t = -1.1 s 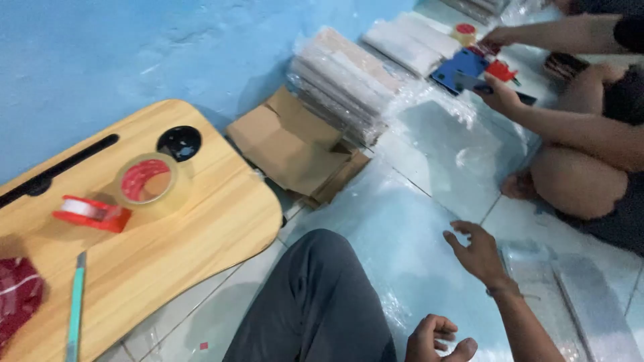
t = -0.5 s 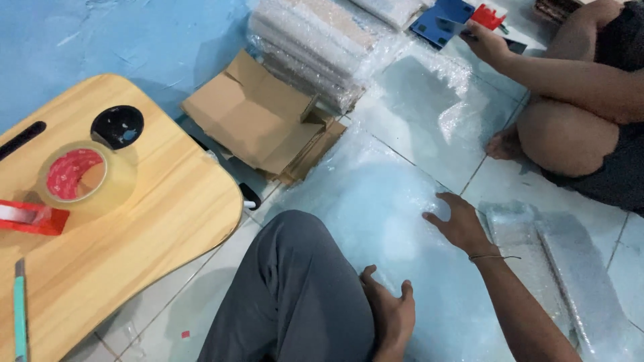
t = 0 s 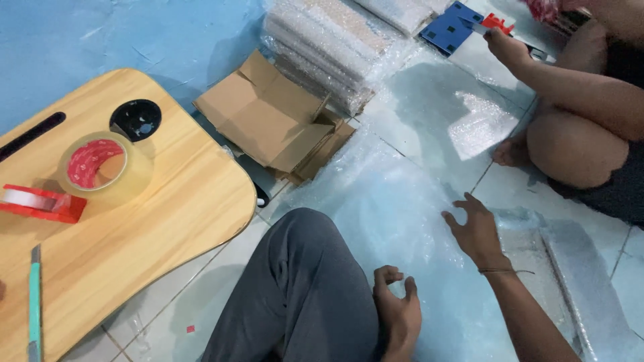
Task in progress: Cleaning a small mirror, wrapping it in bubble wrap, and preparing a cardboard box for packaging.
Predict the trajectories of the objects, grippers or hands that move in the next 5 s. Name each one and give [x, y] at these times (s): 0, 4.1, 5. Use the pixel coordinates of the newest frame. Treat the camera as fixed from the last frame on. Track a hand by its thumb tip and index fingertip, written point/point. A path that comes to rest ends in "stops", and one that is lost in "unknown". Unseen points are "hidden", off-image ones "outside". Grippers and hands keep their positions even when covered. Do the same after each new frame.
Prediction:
bubble wrap sheet: [408, 236] [352, 148] [305, 187]
red tape dispenser: [40, 204] [70, 116] outside
roll of clear packing tape: [105, 169] [110, 107] [27, 137]
teal utility knife: [35, 304] [35, 304] [1, 315]
left hand: [410, 283]/[400, 273] [159, 119]/[90, 99] [56, 324]/[50, 314]
right hand: [446, 218]/[457, 207] [478, 90]/[452, 89] [361, 158]/[355, 155]

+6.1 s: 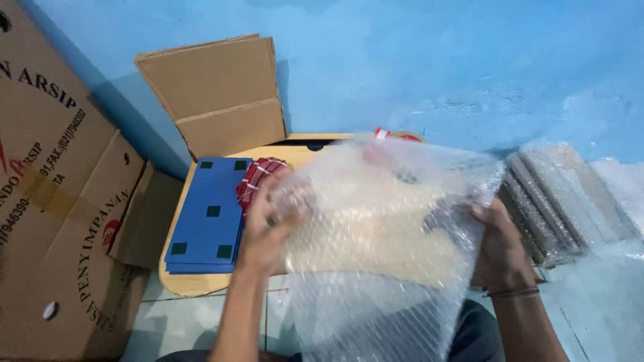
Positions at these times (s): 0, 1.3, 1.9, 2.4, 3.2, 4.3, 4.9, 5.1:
bubble wrap sheet: [380, 241] [354, 200] [352, 202] [349, 202] stops
rectangular mirror with blue backing: [211, 211] [211, 211] [211, 211] [211, 211] [205, 208] [222, 214] [354, 262] [364, 259]
left hand: [307, 215]/[287, 171] [347, 244]/[343, 225] [347, 246]/[338, 221] [314, 240]/[299, 211] [237, 233]/[187, 217] [228, 272]/[192, 239] [292, 326]/[310, 269] [291, 300]/[317, 271]
right hand: [479, 214]/[462, 195] [369, 257]/[372, 240] [373, 260]/[377, 234] [376, 256]/[378, 231] [284, 240]/[283, 223] [335, 218]/[335, 193] [389, 250]/[393, 228] [409, 247]/[411, 236]

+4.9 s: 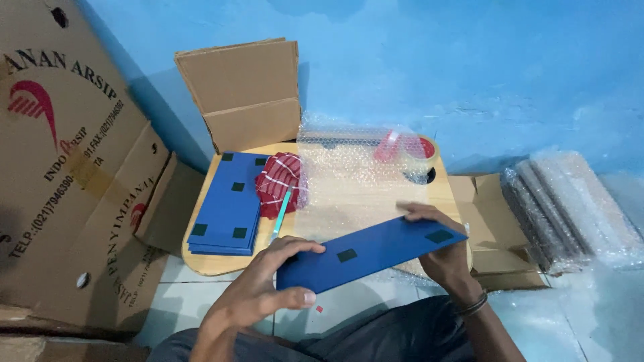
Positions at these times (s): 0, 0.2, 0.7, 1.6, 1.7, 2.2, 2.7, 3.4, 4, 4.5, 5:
rectangular mirror with blue backing: [367, 251] [376, 251] [379, 216] [369, 224] [369, 225] [367, 228] [363, 227] [371, 227] stops
red plaid cloth: [280, 183] [280, 183] [280, 183] [280, 183] [280, 183] [280, 183] [280, 183] [286, 180] [283, 131] [349, 224] [399, 225]
left hand: [309, 301]/[325, 255] [307, 280]/[331, 259] [319, 220]/[319, 206] [339, 258]/[309, 213] [338, 259]/[309, 214] [338, 259]/[310, 223] [338, 258]/[309, 223] [277, 181]/[272, 151] [267, 142]/[274, 117] [375, 254]/[360, 239] [410, 250]/[413, 245]
right hand: [400, 243]/[405, 222] [420, 242]/[422, 231] [424, 233]/[430, 223] [410, 236]/[431, 224] [408, 238]/[429, 227] [405, 240]/[423, 235] [401, 236]/[418, 228] [371, 272]/[399, 239] [377, 274]/[398, 253] [407, 269]/[423, 259] [410, 273]/[423, 260]

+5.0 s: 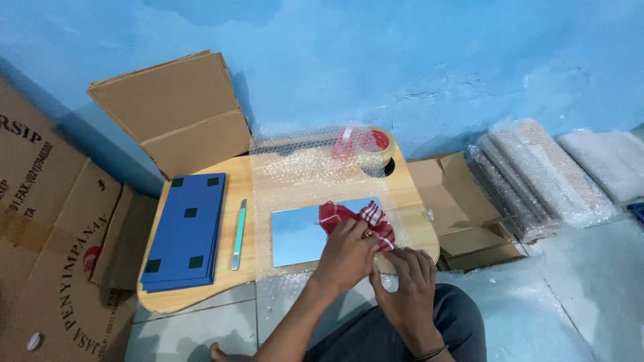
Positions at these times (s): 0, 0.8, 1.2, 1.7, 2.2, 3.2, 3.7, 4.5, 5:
red plaid cloth: [356, 224] [355, 227] [326, 218] [361, 224] [360, 202] [275, 228] [299, 241] [370, 219] [308, 233]
left hand: [373, 247]/[375, 241] [369, 252]/[373, 247] [340, 237]/[344, 230] [376, 248]/[379, 243] [372, 227]/[382, 213] [289, 248]/[294, 237] [320, 264]/[320, 248] [381, 243]/[386, 237] [321, 258]/[326, 247]

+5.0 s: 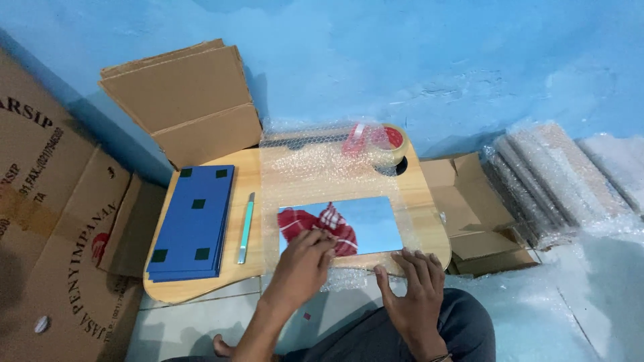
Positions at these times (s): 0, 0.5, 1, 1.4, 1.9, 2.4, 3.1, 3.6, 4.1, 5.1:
red plaid cloth: [318, 228] [293, 214] [314, 204] [346, 202] [361, 219] [350, 205] [361, 229] [350, 228] stops
bunch of folded cardboard pieces: [188, 106] [188, 106] [188, 106] [188, 106] [188, 106] [188, 106] [188, 106] [209, 171] [200, 169] [189, 113]
left hand: [329, 254]/[334, 243] [306, 234]/[309, 224] [326, 236]/[322, 210] [362, 229]/[362, 208] [376, 260]/[379, 230] [360, 230]/[367, 214] [353, 262]/[363, 243] [268, 243]/[249, 205] [243, 221]/[241, 201] [124, 102]/[131, 96]
right hand: [381, 270]/[396, 257] [380, 269]/[394, 258] [380, 268]/[395, 257] [380, 267]/[394, 256] [382, 271]/[394, 254] [380, 268]/[395, 257] [381, 273]/[394, 247] [312, 235]/[310, 208] [272, 212]/[254, 192] [221, 103]/[217, 64]

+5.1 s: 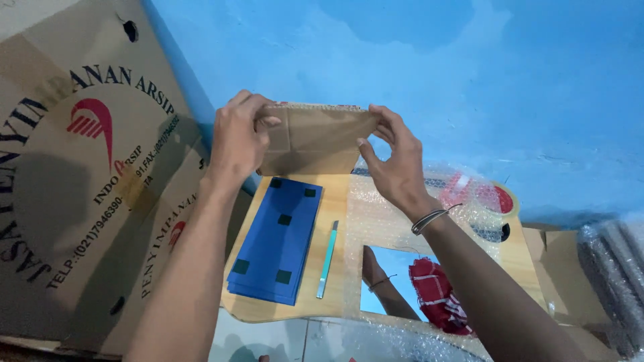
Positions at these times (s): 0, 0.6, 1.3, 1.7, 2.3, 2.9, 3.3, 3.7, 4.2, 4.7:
red plaid cloth: [440, 295] [440, 295] [440, 295] [455, 303] [420, 276] [465, 293] [389, 276] [387, 274] [436, 286] [389, 290]
bunch of folded cardboard pieces: [315, 136] [305, 121] [302, 126] stops
left hand: [268, 116]/[276, 112] [267, 116]/[240, 112] [259, 129]/[225, 124] [442, 310]/[448, 291] [445, 303]/[444, 278] [482, 324]/[487, 304] [407, 303]/[414, 284] [404, 302]/[410, 277] [455, 318]/[464, 290] [409, 320]/[414, 294]
right hand: [361, 139]/[371, 102] [350, 140]/[365, 115] [387, 158]/[397, 134] [494, 306]/[504, 292] outside/[500, 353] outside/[491, 341] outside/[491, 341] outside/[494, 341] outside/[494, 346] outside/[493, 347]

